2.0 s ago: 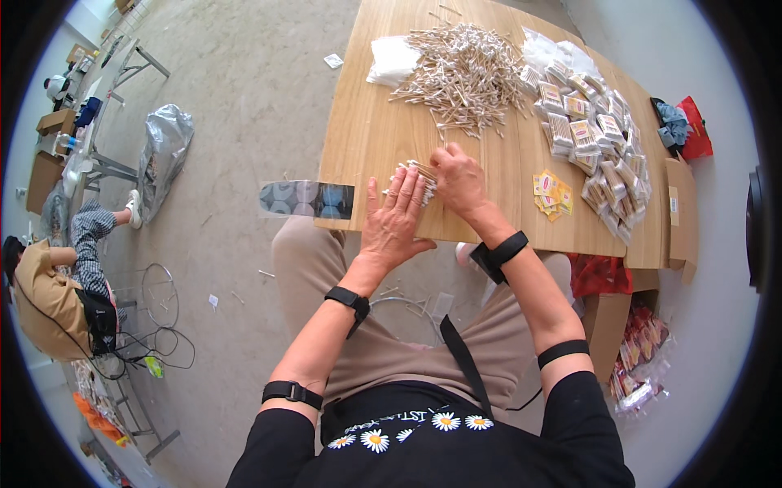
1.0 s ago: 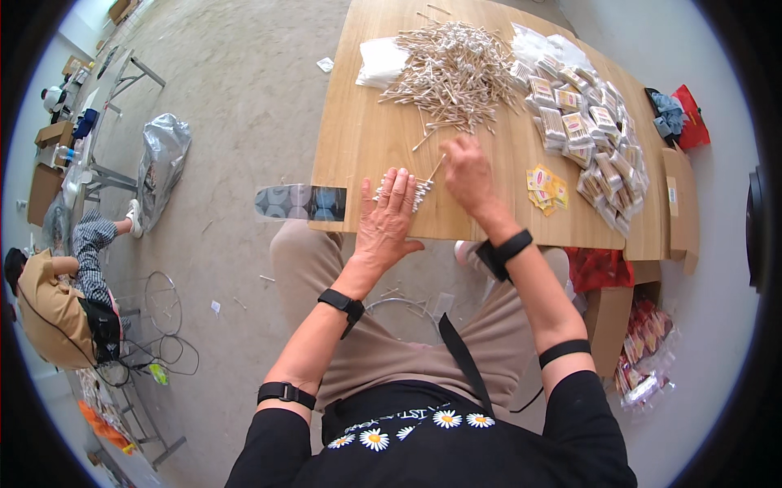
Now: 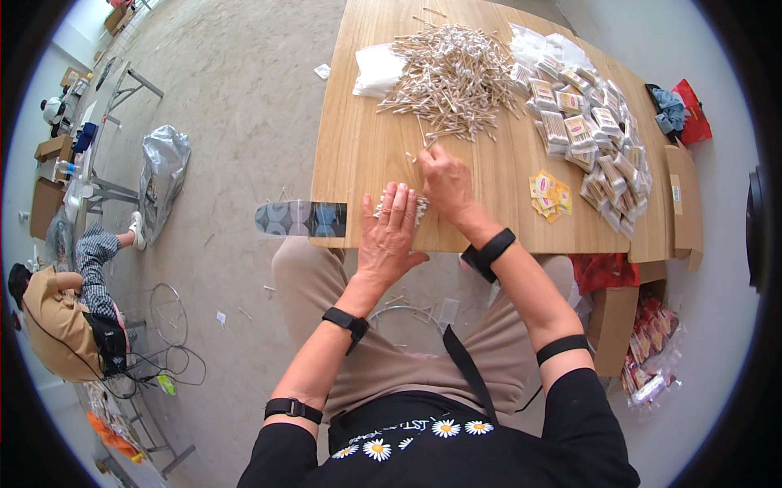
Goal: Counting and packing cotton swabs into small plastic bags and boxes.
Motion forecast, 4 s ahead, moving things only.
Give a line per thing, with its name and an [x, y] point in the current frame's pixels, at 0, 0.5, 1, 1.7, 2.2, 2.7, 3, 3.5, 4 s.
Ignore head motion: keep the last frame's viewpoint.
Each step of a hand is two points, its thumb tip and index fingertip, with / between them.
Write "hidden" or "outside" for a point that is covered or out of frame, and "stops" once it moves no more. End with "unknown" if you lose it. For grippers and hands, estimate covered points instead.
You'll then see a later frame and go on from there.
yellow paper label: hidden hidden [540, 181] [554, 181] [448, 218] [471, 201] stops
right hand: [427, 172]/[425, 168] [474, 170]/[477, 163] [530, 186]/[551, 187] [555, 181]/[560, 182] [444, 200]/[443, 199] [428, 245]/[433, 189] [412, 267]/[423, 190] [390, 261]/[402, 191] unknown

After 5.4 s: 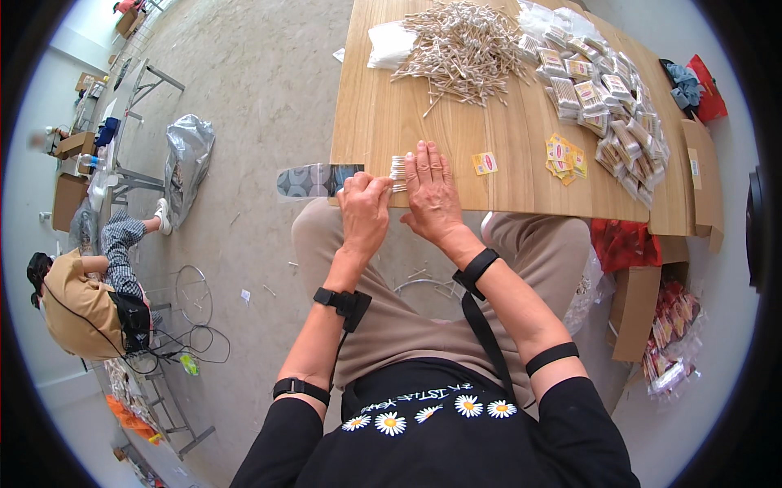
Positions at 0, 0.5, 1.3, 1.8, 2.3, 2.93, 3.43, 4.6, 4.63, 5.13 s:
pair of cotton swabs: hidden hidden hidden hidden hidden [399, 159] [399, 159] [413, 123] [411, 121] hidden
left hand: [389, 189]/[390, 184] [389, 188]/[391, 184] [387, 182]/[389, 175] [389, 185]/[391, 179] [388, 179]/[391, 173] [387, 172]/[390, 167] [388, 172]/[390, 166] [395, 117]/[397, 118] [396, 114]/[397, 115] [436, 98]/[436, 98]

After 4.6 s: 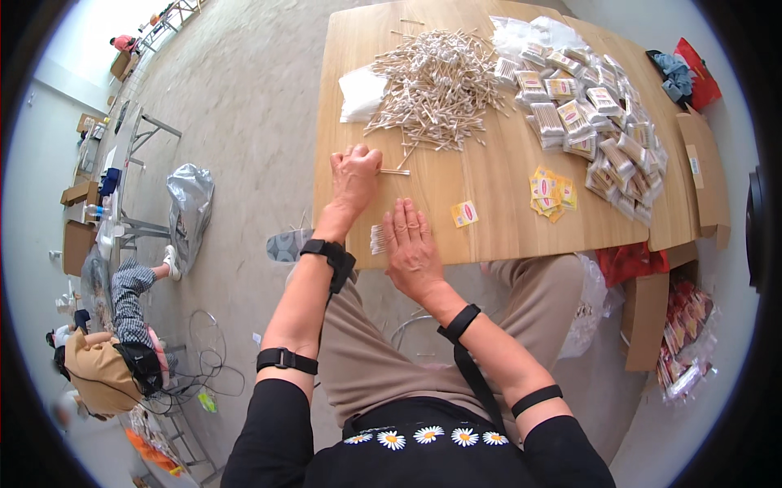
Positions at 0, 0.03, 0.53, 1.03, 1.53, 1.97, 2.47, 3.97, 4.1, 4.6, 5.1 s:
yellow paper label: [463, 213] [463, 213] [463, 213] [463, 213] [463, 213] [463, 213] [462, 211] [406, 274] [400, 275] [387, 234] [379, 237]
left hand: [374, 168]/[376, 169] [375, 165]/[377, 166] [414, 142]/[414, 143] [446, 167]/[455, 158] [354, 216]/[360, 198] [371, 230]/[366, 202] [374, 279]/[367, 247] [406, 271]/[403, 274] [399, 267]/[396, 270] [376, 263]/[367, 264] [389, 249]/[376, 245]
right hand: [393, 249]/[391, 214] [393, 249]/[391, 214] [393, 252]/[390, 215] [388, 259]/[386, 227] [394, 254]/[392, 209] [392, 261]/[394, 211] [456, 216]/[470, 190] [414, 276]/[417, 264] [416, 264]/[417, 259] [399, 227]/[409, 218] [408, 277]/[392, 218]

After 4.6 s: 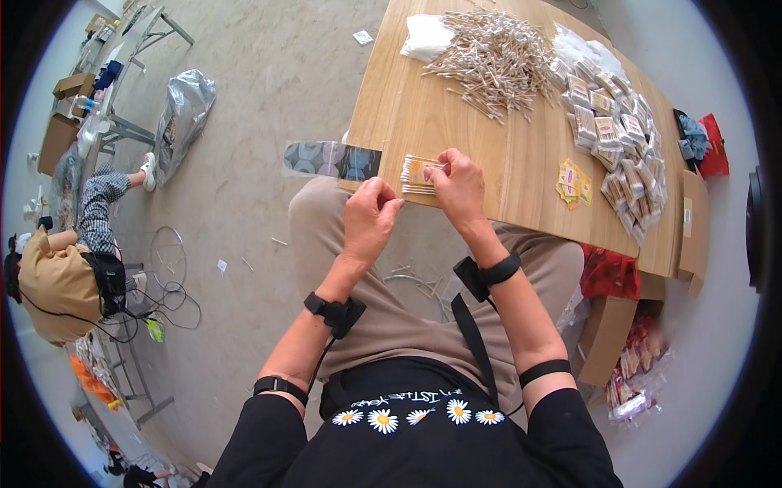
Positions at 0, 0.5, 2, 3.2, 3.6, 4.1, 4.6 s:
small clear plastic bag: [313, 159] [313, 159] [313, 159] [313, 159] [313, 159] [328, 161] [331, 165]
left hand: [399, 200]/[390, 199] [415, 190]/[404, 182] [406, 218]/[416, 163] [401, 218]/[404, 157] [403, 216]/[400, 157] [353, 171]/[334, 149] [341, 160]/[337, 154]
right hand: [429, 171]/[440, 166] [420, 225]/[426, 160] [426, 214]/[449, 160] unknown

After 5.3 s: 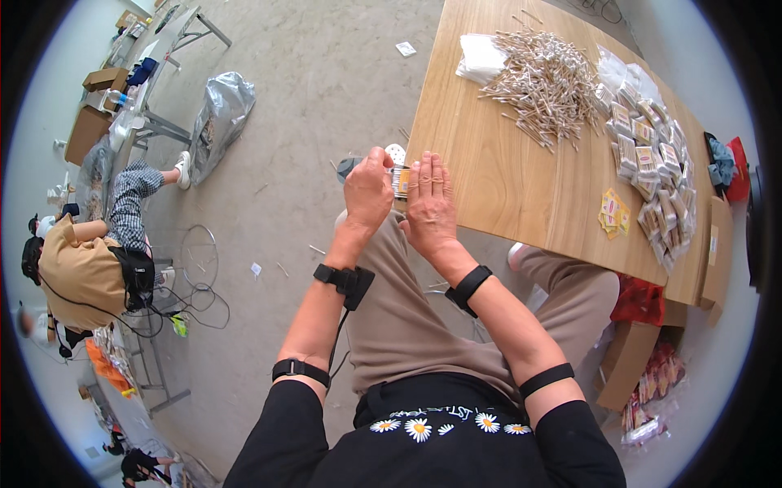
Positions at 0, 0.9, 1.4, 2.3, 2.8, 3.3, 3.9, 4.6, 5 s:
row of cotton swabs: [406, 183] [389, 178] stops
yellow paper label: [406, 182] [389, 178] stops
small clear plastic bag: [354, 172] [363, 175] [357, 173] [360, 172] [359, 172] [359, 172] [362, 172] [377, 176] [374, 176]
left hand: [382, 170]/[384, 166] [375, 202]/[371, 203] [373, 161]/[381, 163] [378, 161]/[379, 163] [379, 163]/[380, 163] [378, 164]/[375, 164] [378, 161]/[378, 165] [417, 205]/[411, 207] [480, 127]/[477, 100]
right hand: [406, 217]/[417, 164] [394, 194]/[405, 155] [389, 198]/[400, 160] [395, 218]/[418, 167] [395, 218]/[413, 167] [395, 219]/[409, 167] [400, 208]/[415, 167] [471, 126]/[483, 100] [499, 180]/[509, 147]

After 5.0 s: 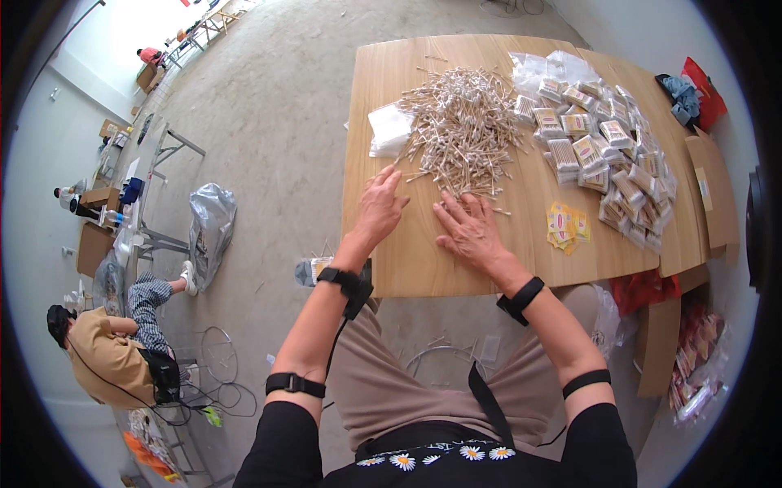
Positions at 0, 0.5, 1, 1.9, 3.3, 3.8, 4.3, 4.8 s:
small bunch of cotton swabs: hidden hidden [424, 195] [438, 241] [428, 254] stops
left hand: [406, 198]/[397, 173] [433, 176]/[422, 155] [432, 225]/[422, 200] [427, 285]/[429, 258] [438, 311]/[433, 265] [439, 316]/[434, 268] [445, 311]/[436, 266] [445, 309]/[437, 264]
right hand: [440, 239]/[438, 206] [451, 252]/[448, 213] [453, 237]/[450, 197] [469, 208]/[460, 192] [452, 249]/[450, 247] [438, 259]/[439, 258] [452, 242]/[457, 240] [461, 227]/[460, 221]

